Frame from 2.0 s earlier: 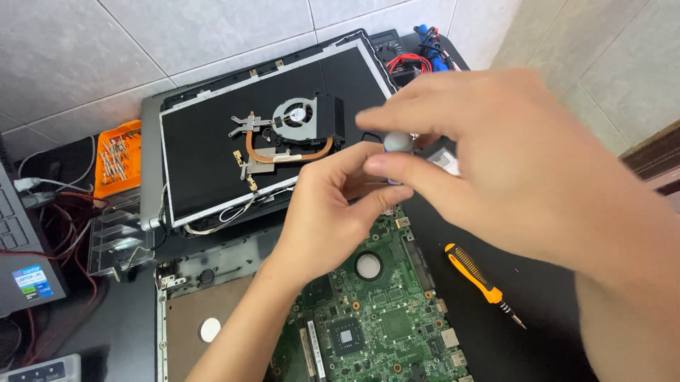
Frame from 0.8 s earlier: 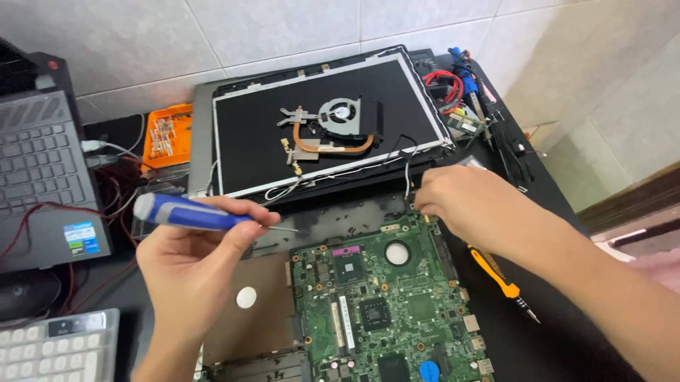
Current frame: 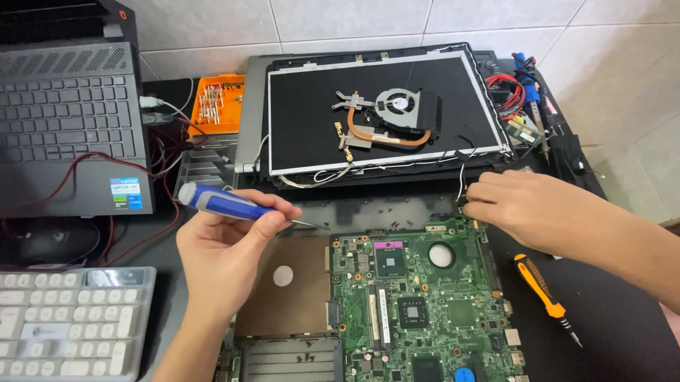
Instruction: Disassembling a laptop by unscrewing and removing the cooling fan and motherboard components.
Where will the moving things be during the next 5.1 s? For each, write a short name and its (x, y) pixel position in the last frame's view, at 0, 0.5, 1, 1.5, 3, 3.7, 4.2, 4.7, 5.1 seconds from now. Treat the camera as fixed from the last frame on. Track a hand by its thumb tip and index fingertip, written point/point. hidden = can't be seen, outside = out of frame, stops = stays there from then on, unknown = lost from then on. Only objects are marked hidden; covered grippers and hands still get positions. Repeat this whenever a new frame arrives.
blue and grey screwdriver: (244, 209) (256, 210) (257, 210) (256, 210) (250, 215) (549, 251) (565, 270) (581, 286) (580, 301)
left hand: (282, 212)/(277, 211) (289, 212)/(284, 211) (289, 212)/(285, 208) (290, 211)/(285, 210) (281, 218)/(282, 214) (564, 283)/(552, 270) (563, 296)/(561, 288) (551, 306)/(564, 306) (513, 307)/(537, 330)
right hand: (496, 210)/(477, 216) (501, 212)/(483, 219) (485, 217)/(476, 222) (475, 223)/(486, 236) (364, 329)/(369, 329) (555, 258)/(549, 231) (560, 281)/(559, 260) (566, 302)/(579, 280) (595, 319)/(560, 288)

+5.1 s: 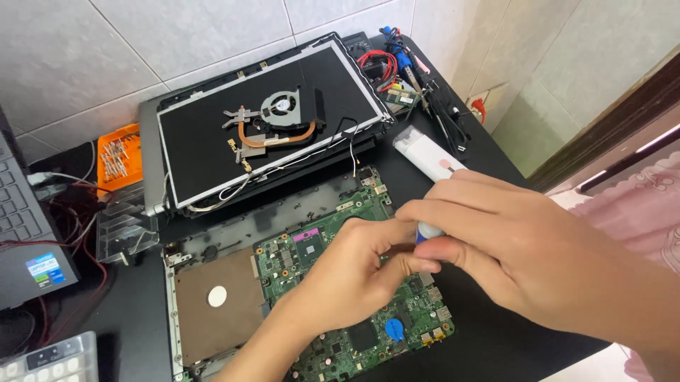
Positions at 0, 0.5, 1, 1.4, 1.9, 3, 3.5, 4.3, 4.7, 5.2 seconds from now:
blue and grey screwdriver: (427, 235) (423, 234) (426, 236) (428, 237) (420, 249) (420, 225) (425, 236) (420, 235) (417, 235) (429, 233)
left hand: (393, 258)/(409, 270) (453, 265)/(423, 266) (446, 257)/(449, 250) (453, 268)/(428, 249) (441, 262)/(451, 251) (446, 260)/(441, 246) (435, 256)/(431, 260) (431, 257)/(449, 226) (430, 256)/(443, 227) (455, 266)/(427, 244)
right hand: (426, 246)/(401, 230) (442, 239)/(400, 225) (434, 238)/(412, 221) (437, 253)/(407, 233) (451, 248)/(382, 238) (445, 232)/(409, 227) (447, 236)/(392, 206) (447, 230)/(395, 220) (435, 230)/(403, 221) (442, 244)/(406, 215)

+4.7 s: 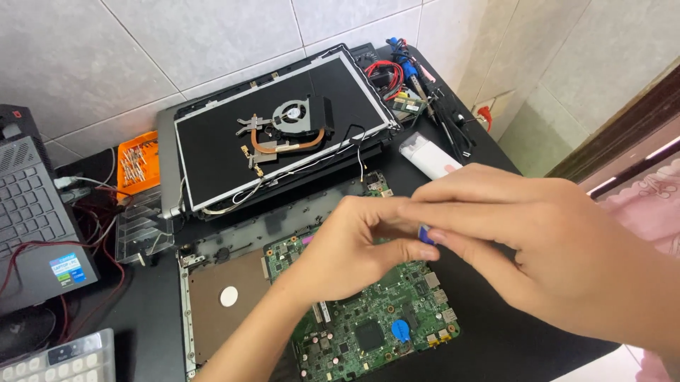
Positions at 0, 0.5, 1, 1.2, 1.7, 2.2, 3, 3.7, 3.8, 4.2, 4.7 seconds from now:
blue and grey screwdriver: (425, 235) (437, 233) (437, 230) (435, 234) (431, 237) (358, 217) (186, 287) (166, 289) (166, 288) (158, 290) (184, 300)
left hand: (438, 256)/(450, 228) (462, 265)/(435, 244) (460, 268)/(456, 246) (446, 253)/(449, 257) (446, 260)/(438, 258) (381, 237)/(375, 216) (210, 287)/(208, 284) (187, 289)/(183, 280) (188, 287)/(186, 279) (180, 288)/(177, 279) (205, 303)/(205, 292)
right hand: (443, 229)/(412, 221) (449, 243)/(415, 216) (449, 233)/(418, 213) (438, 249)/(396, 201) (430, 250)/(399, 207) (432, 258)/(437, 264) (424, 275)/(446, 303) (435, 268)/(445, 267) (405, 293)/(399, 288) (274, 360)/(284, 364) (321, 311)/(324, 306)

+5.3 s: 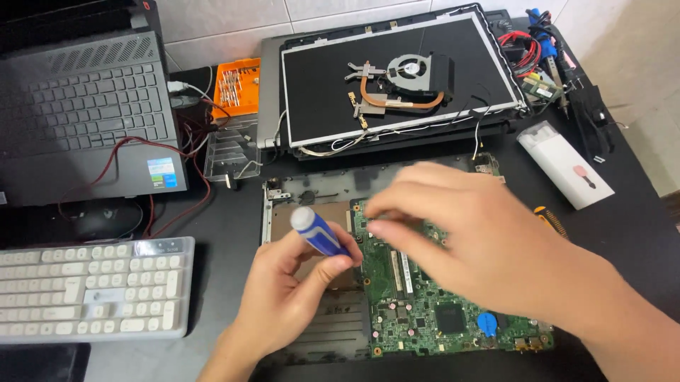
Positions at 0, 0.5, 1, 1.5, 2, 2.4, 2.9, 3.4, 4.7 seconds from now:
blue and grey screwdriver: (331, 246) (337, 254) (346, 258) (354, 261) (353, 260) (352, 260) (353, 266) (354, 274) (356, 251)
left hand: (346, 257)/(351, 251) (354, 266)/(323, 293) (371, 271)/(372, 268) (383, 275)/(382, 260) (382, 270)/(373, 245) (376, 278)/(369, 261) (378, 279)/(369, 257) (385, 289)/(380, 275) (381, 280)/(367, 253)
right hand: (376, 229)/(370, 221) (318, 272)/(365, 259) (406, 241)/(345, 261) (396, 255)/(328, 224) (384, 251)/(378, 256) (379, 272)/(365, 260) (378, 277)/(316, 261) (364, 278)/(320, 251) (347, 269)/(341, 238)

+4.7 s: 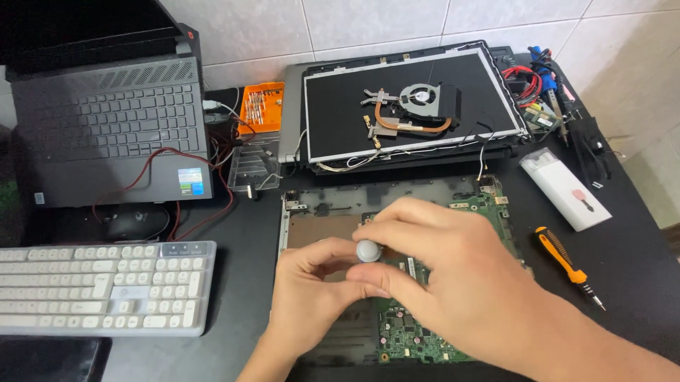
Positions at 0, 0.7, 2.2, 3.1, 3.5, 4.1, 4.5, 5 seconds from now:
left hand: (389, 284)/(377, 259) (383, 281)/(386, 265) (395, 285)/(382, 255) (389, 283)/(378, 262) (390, 285)/(381, 260) (384, 282)/(388, 258) (382, 290)/(371, 234) (374, 283)/(384, 257)
right hand: (361, 268)/(356, 241) (364, 274)/(326, 228) (357, 274)/(336, 249) (359, 272)/(339, 241) (354, 280)/(330, 260) (367, 269)/(327, 247) (362, 260)/(326, 213) (356, 266)/(322, 239)

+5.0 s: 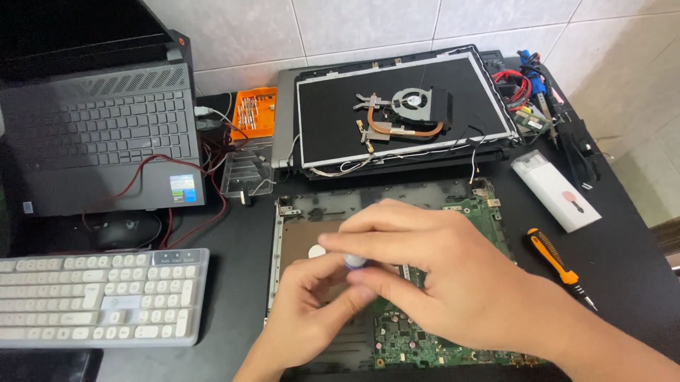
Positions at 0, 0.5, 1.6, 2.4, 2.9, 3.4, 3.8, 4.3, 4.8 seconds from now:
blue and grey screwdriver: (356, 264) (356, 265) (287, 215) (296, 223) (353, 253) (357, 259) (349, 261) stops
left hand: (371, 288)/(381, 262) (371, 281)/(385, 273) (288, 205)/(292, 206) (305, 216)/(316, 204) (362, 263)/(361, 254) (363, 273)/(368, 247) (446, 348)/(447, 326) (468, 369)/(466, 338) (470, 369)/(466, 335)
right hand: (353, 272)/(319, 245) (359, 278)/(319, 233) (375, 298)/(371, 297) (358, 321)/(355, 313) (501, 323)/(486, 311) (490, 356)/(476, 319) (485, 358)/(473, 326) (483, 354)/(478, 331) (479, 361)/(477, 350)

